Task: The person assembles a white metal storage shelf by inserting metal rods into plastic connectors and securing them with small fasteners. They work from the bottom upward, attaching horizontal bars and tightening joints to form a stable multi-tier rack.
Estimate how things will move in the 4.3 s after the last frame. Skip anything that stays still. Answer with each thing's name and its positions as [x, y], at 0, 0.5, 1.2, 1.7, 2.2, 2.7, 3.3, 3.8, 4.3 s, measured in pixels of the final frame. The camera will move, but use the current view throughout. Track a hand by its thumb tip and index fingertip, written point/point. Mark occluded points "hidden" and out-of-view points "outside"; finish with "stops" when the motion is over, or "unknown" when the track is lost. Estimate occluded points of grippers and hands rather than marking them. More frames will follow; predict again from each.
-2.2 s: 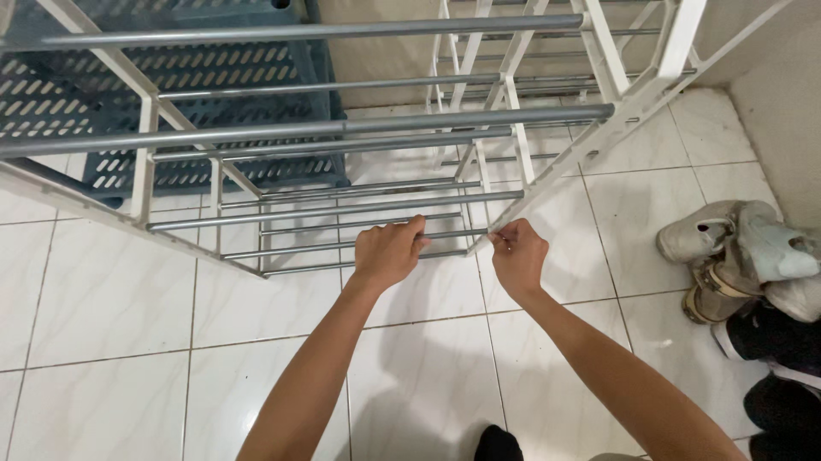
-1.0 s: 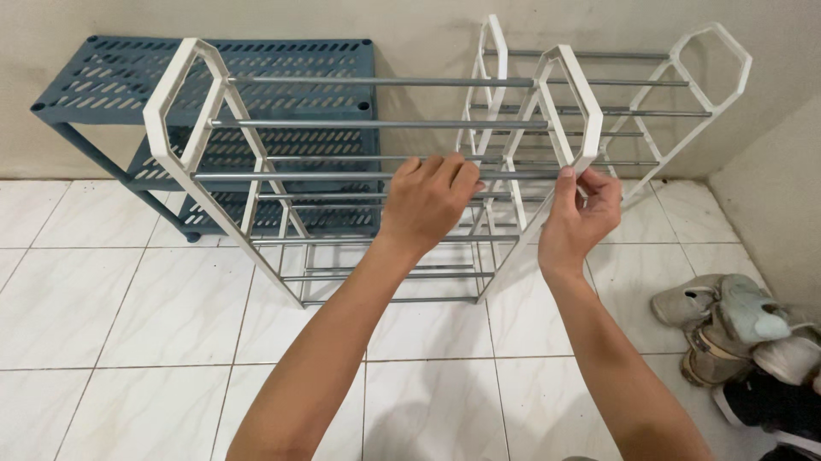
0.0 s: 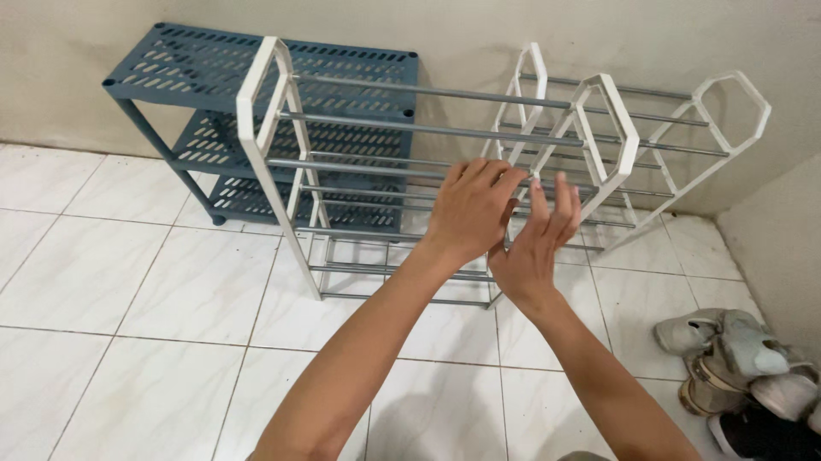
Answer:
white shoe rack with gray metal rods: [423, 186] [420, 189] [402, 184] [421, 188] [421, 183] [412, 172] [421, 191] [434, 201] [425, 199]
left hand: [510, 203]/[515, 177] [294, 177]/[251, 154] [262, 179]/[253, 161] [287, 213]/[273, 186] [287, 238]/[287, 234] [284, 235]/[283, 237] [298, 270]/[296, 256] [307, 281]/[307, 279] [305, 280]/[301, 285]
right hand: [502, 216]/[538, 183] [350, 194]/[341, 164] [317, 171]/[325, 173] [329, 198]/[319, 186] [327, 240]/[332, 231] [329, 234]/[332, 235] [340, 279]/[332, 272] [344, 281]/[346, 276] [348, 281]/[347, 283]

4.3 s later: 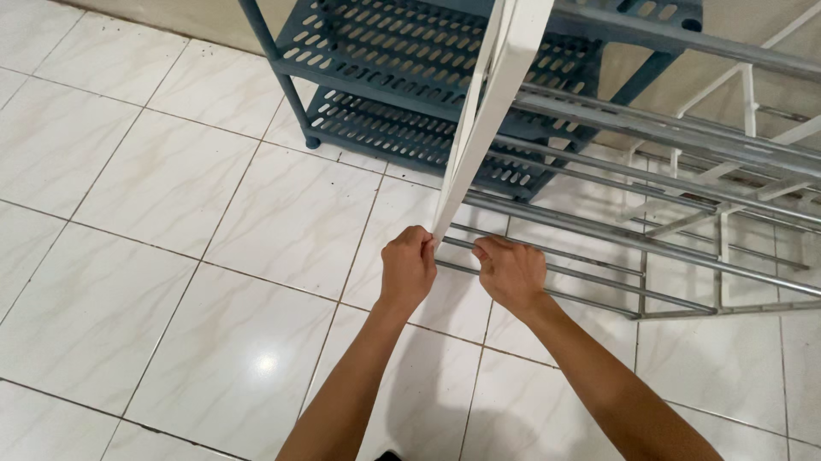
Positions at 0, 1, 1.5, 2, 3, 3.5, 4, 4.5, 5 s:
white shoe rack with gray metal rods: [629, 166] [614, 174] [616, 180] [621, 170] [638, 188] [643, 191] [635, 198] [622, 193] [639, 198]
left hand: [432, 240]/[428, 245] [420, 272]/[421, 249] [419, 274]/[425, 252] [417, 249]/[419, 238] [452, 235]/[442, 214] [452, 232]/[447, 221] [451, 226]/[451, 218] [412, 232]/[416, 235] [597, 317]/[597, 312]
right hand: [481, 250]/[478, 251] [454, 267]/[457, 258] [457, 263]/[456, 263] [453, 279]/[450, 270] [498, 252]/[501, 235] [486, 231]/[493, 233] [484, 230]/[485, 229] [512, 263]/[507, 238] [695, 310]/[693, 291]

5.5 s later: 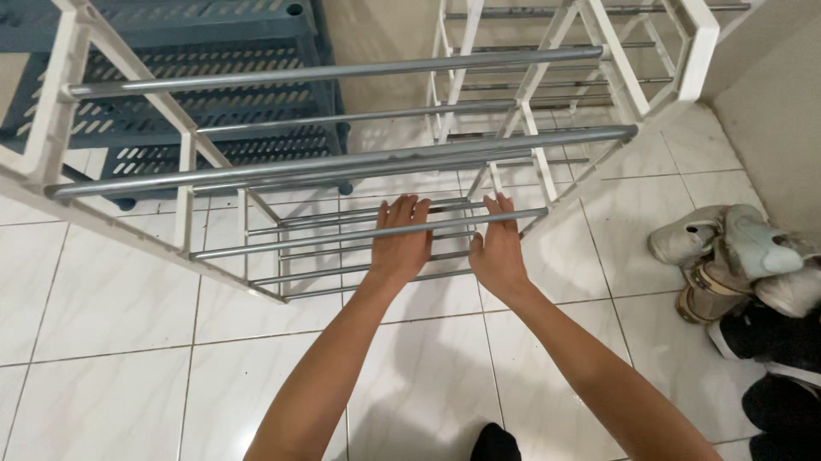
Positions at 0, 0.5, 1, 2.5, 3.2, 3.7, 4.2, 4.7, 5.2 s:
white shoe rack with gray metal rods: [366, 160] [362, 173] [363, 192] [361, 176] [359, 158] [357, 164] [352, 162] [340, 169] [337, 175]
left hand: [427, 229]/[426, 202] [422, 217]/[415, 214] [423, 213]/[418, 211] [455, 230]/[444, 235] [447, 191]/[449, 164] [435, 168]/[441, 171] [438, 172]/[441, 175] [473, 230]/[488, 212] [442, 170]/[450, 168]
right hand: [480, 237]/[491, 199] [484, 227]/[509, 189] [480, 230]/[491, 207] [536, 215]/[565, 205] [559, 159]/[559, 155] [547, 157]/[543, 167] [542, 160]/[547, 170] [630, 142]/[618, 135] [632, 158]/[632, 142]

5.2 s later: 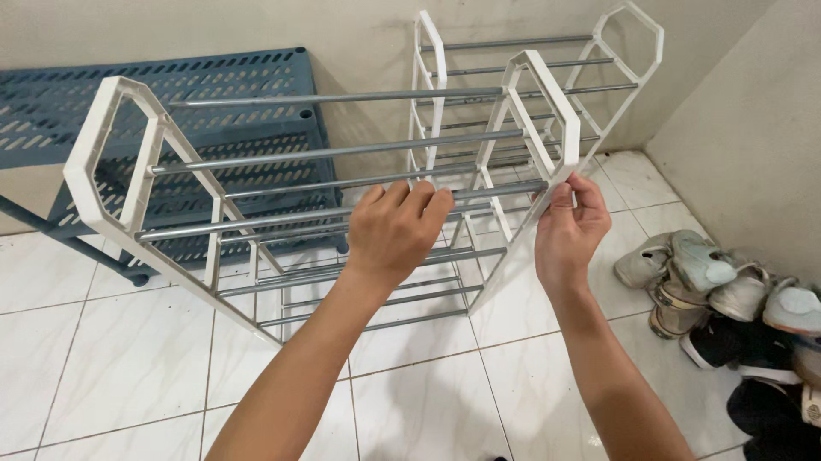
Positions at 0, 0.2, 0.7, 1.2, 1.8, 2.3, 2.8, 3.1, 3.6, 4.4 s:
white shoe rack with gray metal rods: [357, 211] [354, 208] [352, 206] [359, 206] [357, 200] [361, 198] [348, 213] [345, 209] [366, 227] [377, 222]
left hand: [433, 200]/[439, 197] [435, 198]/[435, 199] [446, 201]/[428, 194] [445, 157]/[439, 132] [442, 145]/[432, 133] [447, 145]/[435, 136] [355, 181]/[351, 157] [264, 198]/[261, 183] [100, 159]/[104, 142] [211, 173]/[191, 159]
right hand: [565, 185]/[564, 174] [563, 185]/[563, 182] [564, 174]/[559, 164] [534, 125]/[534, 121] [535, 126]/[535, 129] [544, 123]/[536, 127] [394, 136]/[386, 125] [280, 159]/[270, 148] [297, 185]/[307, 179] [220, 151]/[208, 141]

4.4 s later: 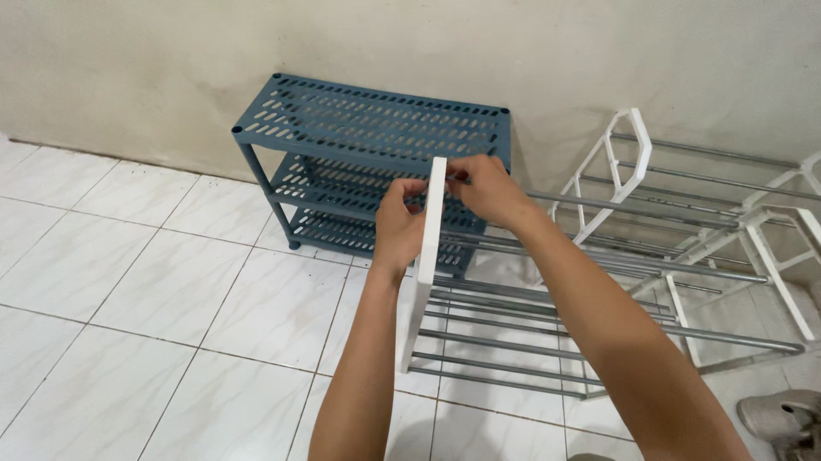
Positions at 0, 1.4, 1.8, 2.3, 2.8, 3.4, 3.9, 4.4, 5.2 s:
white shoe rack with gray metal rods: [558, 288] [567, 297] [567, 298] [568, 300] [577, 300] [572, 301] [573, 302] [567, 300] [559, 288]
left hand: [442, 202]/[426, 185] [443, 213]/[439, 183] [443, 210]/[438, 180] [446, 206]/[440, 179] [430, 199]/[437, 190] [435, 199]/[437, 190] [443, 204]/[440, 192] [439, 202]/[442, 191] [425, 210]/[432, 212]
right hand: [449, 186]/[441, 175] [445, 196]/[443, 185] [445, 196]/[447, 192] [445, 198]/[447, 195] [470, 204]/[483, 198] [472, 204]/[477, 198] [508, 209]/[506, 209] [500, 206]/[503, 204] [490, 243]/[502, 236]

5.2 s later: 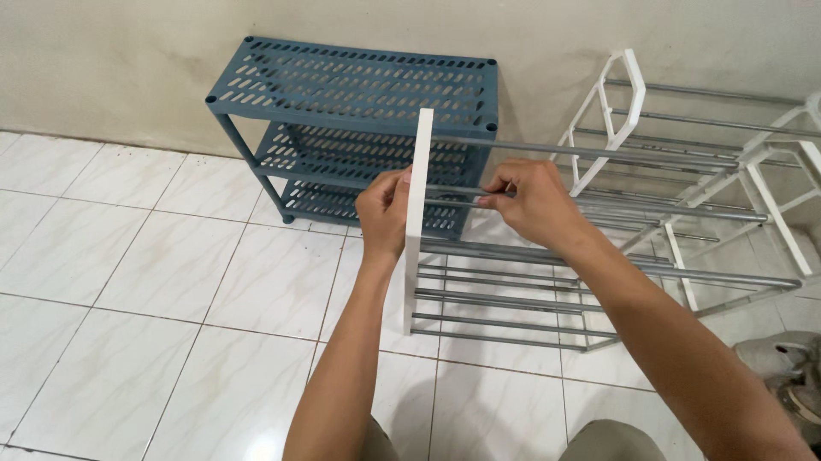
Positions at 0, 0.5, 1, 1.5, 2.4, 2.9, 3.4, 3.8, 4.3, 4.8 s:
white shoe rack with gray metal rods: [552, 243] [555, 239] [560, 242] [565, 242] [560, 230] [558, 220] [554, 228] [557, 213] stops
left hand: [410, 173]/[418, 175] [414, 171]/[423, 173] [392, 187]/[422, 174] [425, 207]/[423, 200] [423, 227]/[423, 221] [418, 256]/[414, 258] [416, 261]/[412, 267] [411, 229]/[412, 222] [425, 215]/[426, 207] [422, 219]/[426, 212]
right hand: [480, 203]/[492, 195] [483, 191]/[492, 187] [488, 183]/[495, 174] [468, 224]/[480, 219] [477, 233]/[480, 228] [473, 268]/[479, 265] [472, 269]/[478, 269] [481, 238]/[485, 231] [462, 218]/[465, 215] [460, 219]/[471, 218]

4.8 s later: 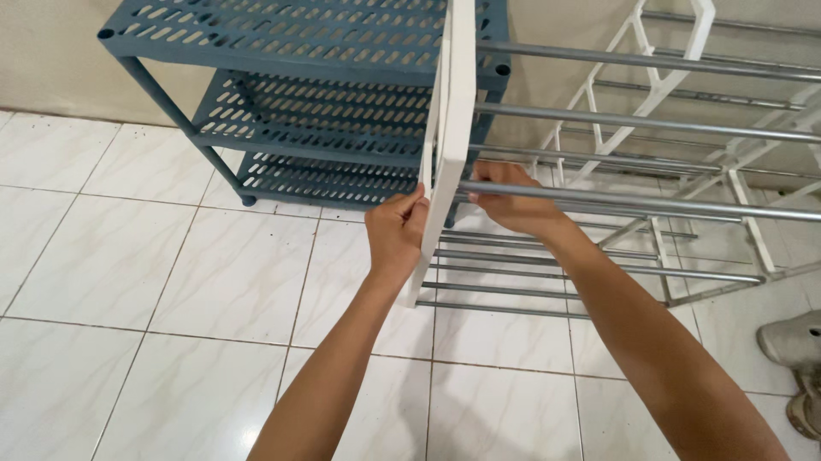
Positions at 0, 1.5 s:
white shoe rack with gray metal rods: [603, 186] [576, 215]
left hand: [423, 196]/[428, 186] [416, 295]/[415, 296]
right hand: [471, 194]/[485, 193] [466, 293]/[468, 290]

